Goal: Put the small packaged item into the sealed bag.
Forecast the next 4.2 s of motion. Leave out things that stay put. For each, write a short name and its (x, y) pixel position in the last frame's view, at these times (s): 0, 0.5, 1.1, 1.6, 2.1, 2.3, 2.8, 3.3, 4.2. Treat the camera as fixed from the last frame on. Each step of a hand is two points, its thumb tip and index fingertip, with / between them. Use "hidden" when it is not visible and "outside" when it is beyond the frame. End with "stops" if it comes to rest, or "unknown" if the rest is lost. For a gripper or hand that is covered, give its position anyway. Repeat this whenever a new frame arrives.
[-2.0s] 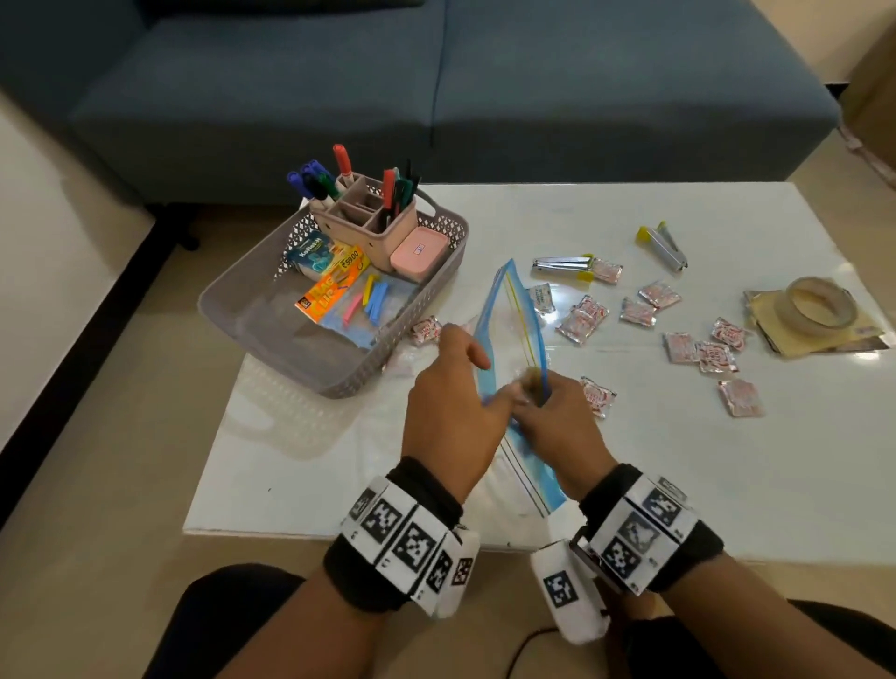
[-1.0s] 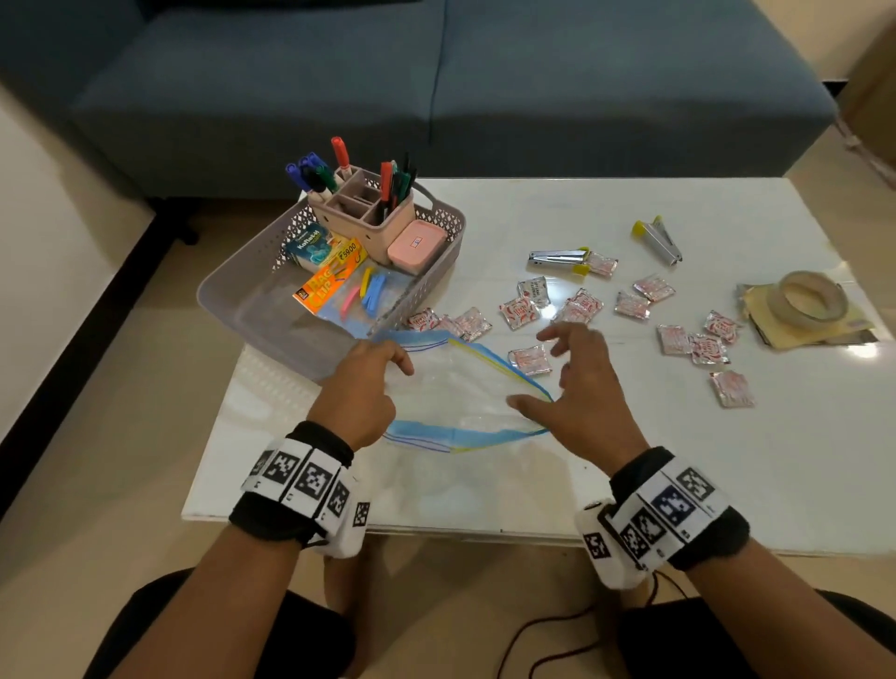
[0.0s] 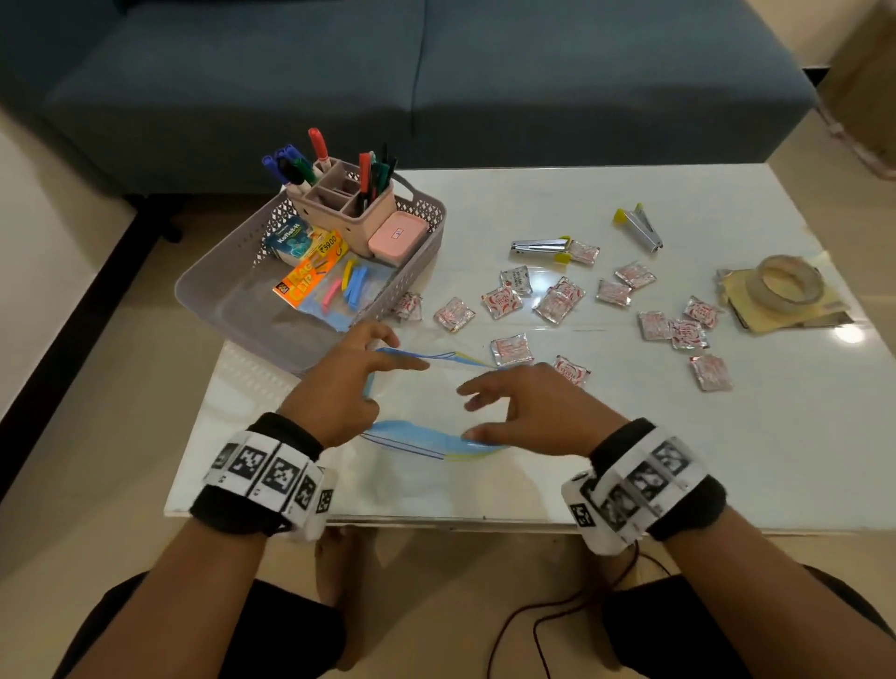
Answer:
clear zip bag with blue seal: (431, 417) (439, 401) (443, 420) (451, 407) (454, 409) (453, 409) (442, 422) (445, 448) (402, 495)
small pink sachet: (571, 371) (556, 373) (509, 347) (501, 312) (516, 294) (456, 384) hidden hidden hidden
small pink sachet: (511, 350) (511, 350) (501, 350) (496, 316) (511, 295) (450, 387) hidden hidden hidden
small pink sachet: (501, 301) (501, 301) (501, 301) (496, 298) (512, 289) (453, 376) hidden hidden hidden
small silver sachet: (515, 280) (515, 280) (515, 280) (515, 280) (515, 280) (515, 280) (509, 278) (458, 317) (396, 334)
small pink sachet: (454, 315) (454, 315) (454, 315) (454, 315) (454, 315) (454, 315) (454, 315) (447, 318) (397, 338)
small pink sachet: (422, 317) (422, 317) (422, 317) (422, 317) (422, 317) (422, 317) (422, 317) (422, 317) (377, 343)
left hand: (361, 404)/(422, 363) (363, 408)/(412, 334) (364, 416)/(415, 353) (377, 405)/(423, 341) (386, 409)/(424, 344) (395, 412)/(421, 339) (390, 416)/(421, 353) (390, 441)/(424, 383) (355, 473)/(404, 424)
right hand: (466, 434)/(458, 388) (557, 370)/(569, 362) (507, 346)/(510, 324) (504, 314)/(501, 282) (520, 286)/(529, 279) (459, 350)/(474, 335) (509, 281)/(534, 288) (460, 330)/(456, 298) (390, 349)/(406, 329)

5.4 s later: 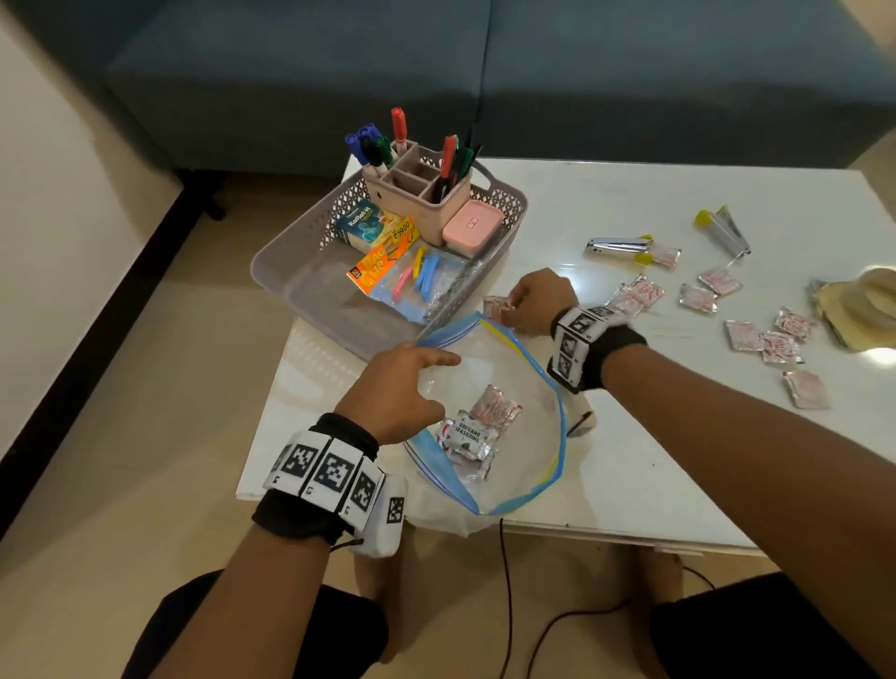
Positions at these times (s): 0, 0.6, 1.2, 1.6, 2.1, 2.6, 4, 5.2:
clear zip bag with blue seal: (486, 423) (562, 368) (566, 373) (580, 395) (579, 361) (615, 394) (612, 383) (613, 378)
small silver sachet: (466, 438) (538, 388) (544, 392) hidden hidden hidden hidden hidden
small pink sachet: (497, 307) (635, 301) (655, 297) (575, 338) hidden hidden hidden hidden
small pink sachet: (627, 301) (627, 301) (627, 301) (627, 301) (627, 301) (627, 301) (632, 299) (690, 298)
small pink sachet: (644, 290) (648, 297) (651, 305) (570, 354) hidden hidden hidden hidden
small pink sachet: (699, 298) (699, 298) (699, 298) (699, 298) (699, 298) (699, 298) (629, 298) (679, 297)
small pink sachet: (743, 335) (743, 335) (743, 335) (743, 335) (743, 335) (744, 335) (631, 301) (680, 305)
left hand: (434, 407)/(459, 357) (506, 362)/(523, 310) (520, 373)/(529, 319) (542, 390)/(546, 324) (495, 328)/(518, 288) (562, 383)/(577, 321) (562, 366)/(569, 305) (565, 363)/(566, 300)
right hand: (496, 318)/(511, 312) (637, 320)/(638, 293) (655, 289)/(660, 288) (577, 354)/(581, 325) (619, 462)/(607, 417) (736, 320)/(746, 302) (618, 313)/(634, 294) (649, 332)/(655, 306)

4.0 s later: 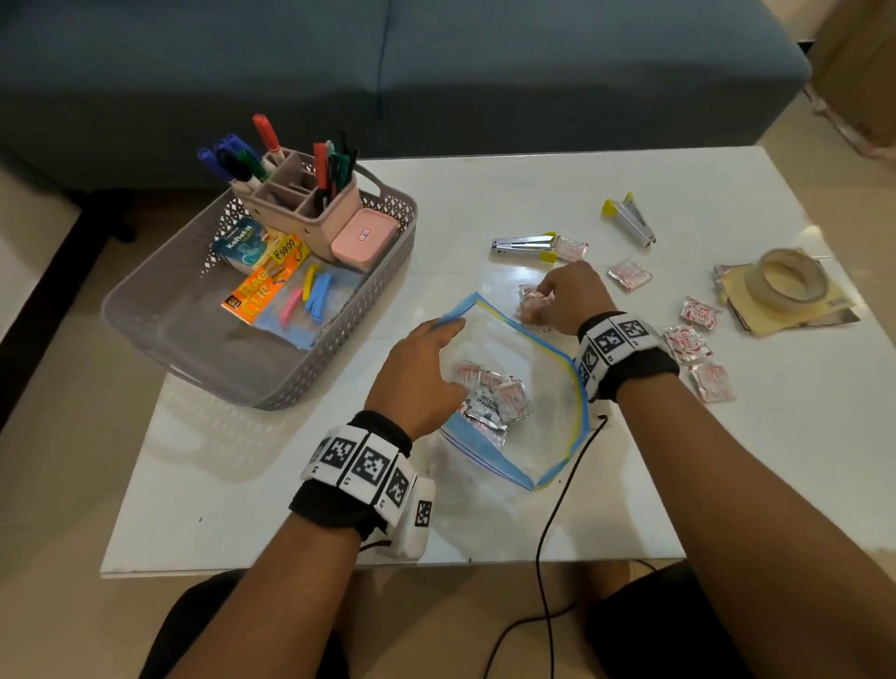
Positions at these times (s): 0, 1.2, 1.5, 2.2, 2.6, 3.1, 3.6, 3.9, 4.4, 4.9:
clear zip bag with blue seal: (510, 399) (509, 394) (508, 394) (512, 387) (517, 389) (521, 395) (537, 400) (542, 397) (573, 382) (546, 368)
small pink sachet: (533, 302) (543, 318) hidden hidden hidden hidden hidden hidden hidden hidden
small pink sachet: (629, 274) (626, 276) (625, 276) (576, 256) (676, 257) (703, 304) (525, 365) hidden hidden hidden
small pink sachet: (570, 249) (570, 249) (570, 249) (571, 253) (678, 261) (707, 308) (533, 371) hidden hidden hidden
small pink sachet: (536, 304) (545, 321) hidden hidden hidden hidden hidden hidden hidden hidden
small pink sachet: (699, 314) (699, 314) (699, 314) (699, 314) (699, 314) (705, 314) (533, 377) hidden hidden hidden
small pink sachet: (711, 382) (711, 382) (711, 382) (711, 382) (711, 382) (711, 382) (711, 382) (711, 382) (689, 346) (688, 336)
left hand: (455, 386)/(460, 318) (457, 383)/(457, 314) (457, 387)/(459, 319) (464, 377)/(465, 310) (470, 379)/(471, 313) (473, 387)/(477, 321) (489, 389)/(492, 322) (489, 385)/(496, 316) (509, 367)/(539, 273) (503, 372)/(493, 280)
right hand: (525, 317)/(542, 294) (517, 353)/(528, 320) (606, 267)/(624, 249) (562, 260)/(577, 237) (660, 280)/(687, 266) (699, 322)/(728, 313) (565, 351)/(586, 312) (715, 380)/(761, 364) (679, 361)/(706, 332) (677, 356)/(703, 330)

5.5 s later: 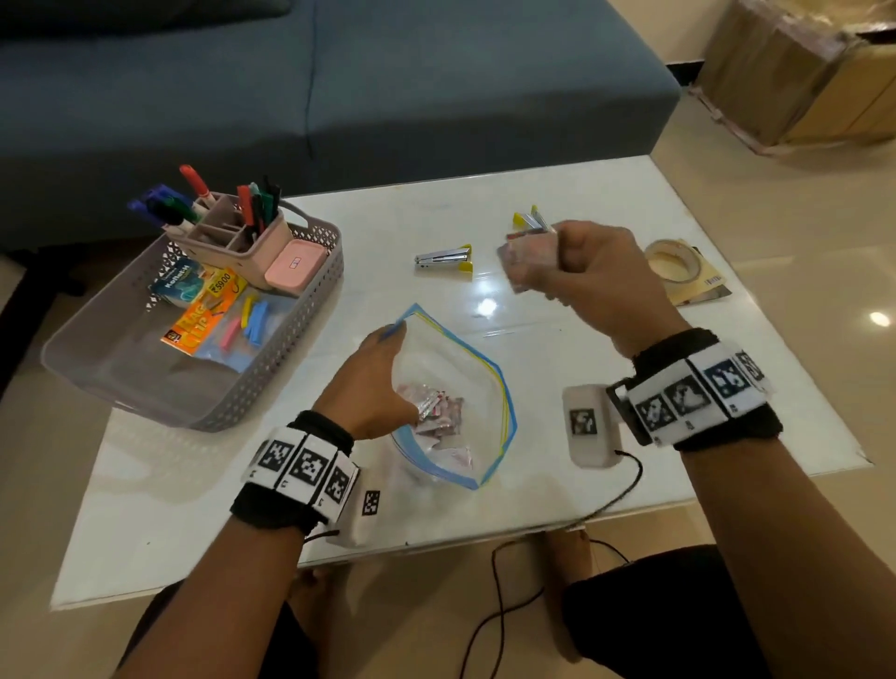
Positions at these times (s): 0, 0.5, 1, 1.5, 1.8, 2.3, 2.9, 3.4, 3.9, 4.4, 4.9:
clear zip bag with blue seal: (451, 402) (451, 398) (424, 370) (435, 360) (433, 364) (418, 335) (372, 356) (380, 393) (402, 328) (395, 332) (436, 329)
small pink sachet: (529, 259) (434, 371) hidden hidden hidden hidden hidden hidden hidden hidden hidden
small pink sachet: (532, 256) (436, 369) hidden hidden hidden hidden hidden hidden hidden hidden hidden
left hand: (416, 415)/(403, 323) (435, 391)/(411, 326) (386, 312)/(348, 288) (366, 334)/(361, 320) (338, 311)/(356, 317) (289, 286)/(320, 298) (249, 330)/(230, 343) (294, 435)/(273, 310) (299, 357)/(300, 334) (258, 336)/(259, 329) (308, 361)/(315, 347)
right hand: (516, 274)/(517, 258) (430, 334)/(444, 307) (487, 362)/(486, 354) (507, 344)/(499, 292) (511, 309)/(511, 303) (526, 233)/(514, 243) (469, 265)/(501, 279) (467, 380)/(464, 272) (503, 323)/(558, 255) (551, 291)/(542, 275) (569, 313)/(557, 305)

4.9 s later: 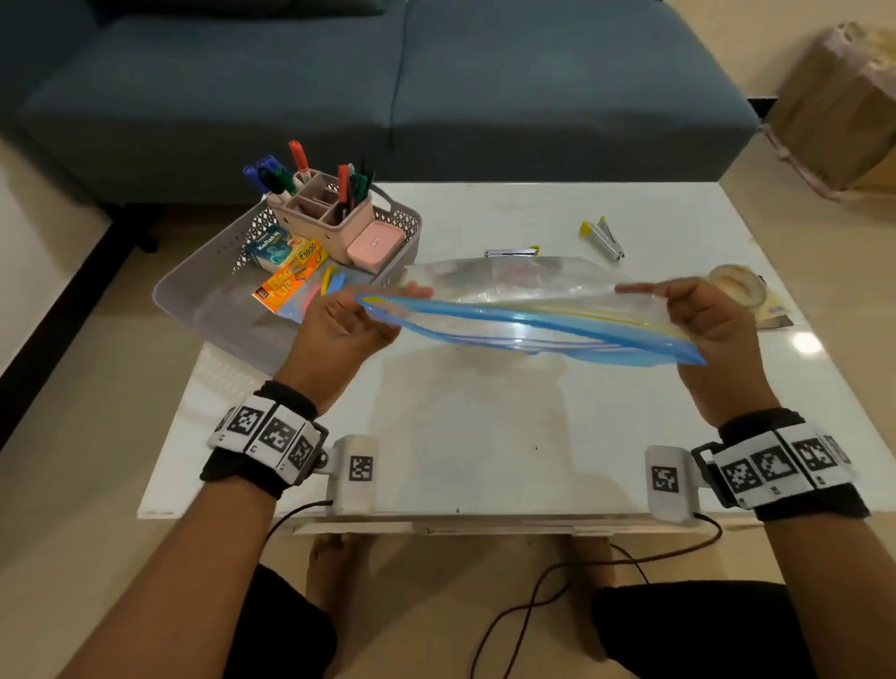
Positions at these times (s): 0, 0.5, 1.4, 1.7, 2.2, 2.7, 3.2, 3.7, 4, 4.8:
clear zip bag with blue seal: (525, 311) (524, 413) (514, 412) (513, 416) (508, 432) (506, 438) (500, 456) (500, 459) (493, 449) (489, 453)
left hand: (402, 325)/(409, 314) (442, 346)/(460, 318) (444, 358)/(433, 302) (444, 360)/(442, 337) (425, 398)/(434, 391) (452, 403)/(459, 364) (427, 423)/(455, 419) (438, 447)/(442, 404) (411, 429)/(431, 435) (425, 464)/(388, 441)
right hand: (652, 313)/(646, 302) (618, 332)/(591, 322) (550, 344)/(532, 287) (559, 341)/(550, 326) (578, 384)/(563, 379) (554, 394)/(551, 364) (569, 446)/(547, 431) (564, 439)/(557, 411) (581, 442)/(560, 441) (555, 461)/(563, 431)

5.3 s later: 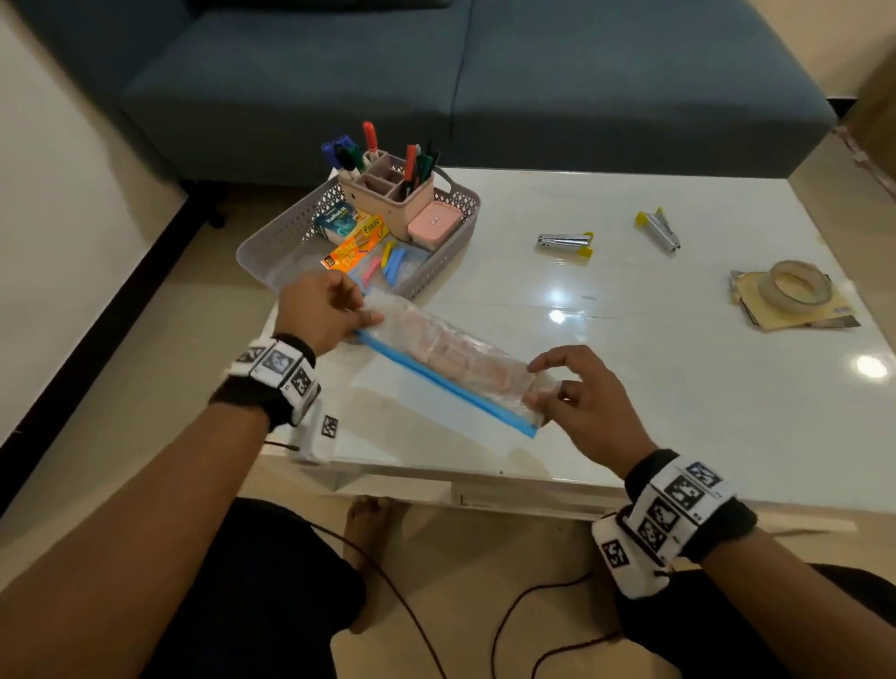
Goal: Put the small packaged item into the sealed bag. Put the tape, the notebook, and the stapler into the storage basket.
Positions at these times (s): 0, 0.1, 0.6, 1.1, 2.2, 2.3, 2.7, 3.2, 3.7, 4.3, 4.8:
clear zip bag with blue seal: (451, 358) (414, 340) (319, 291) (321, 297) (314, 287) stops
roll of beige tape: (795, 287) (795, 287) (795, 287) (795, 287) (795, 287) (800, 281) (797, 278) (614, 253) (308, 235) (300, 246) (310, 242)
left hand: (375, 321)/(357, 305) (352, 299)/(347, 288) (274, 270)/(287, 258) (281, 260)/(277, 259) (592, 417)/(566, 333) (592, 416)/(566, 332) (591, 415)/(566, 330) (498, 341)/(496, 329) (353, 322)/(351, 323) (359, 323)/(356, 316) (491, 316)/(493, 296)
right hand: (533, 396)/(533, 371) (492, 384)/(476, 357) (375, 286)/(364, 287) (349, 313)/(385, 324) (769, 327)/(778, 300) (782, 297)/(789, 279) (795, 293)/(791, 306) (627, 296)/(622, 283) (332, 229)/(347, 236) (327, 244)/(321, 233) (573, 273)/(572, 260)

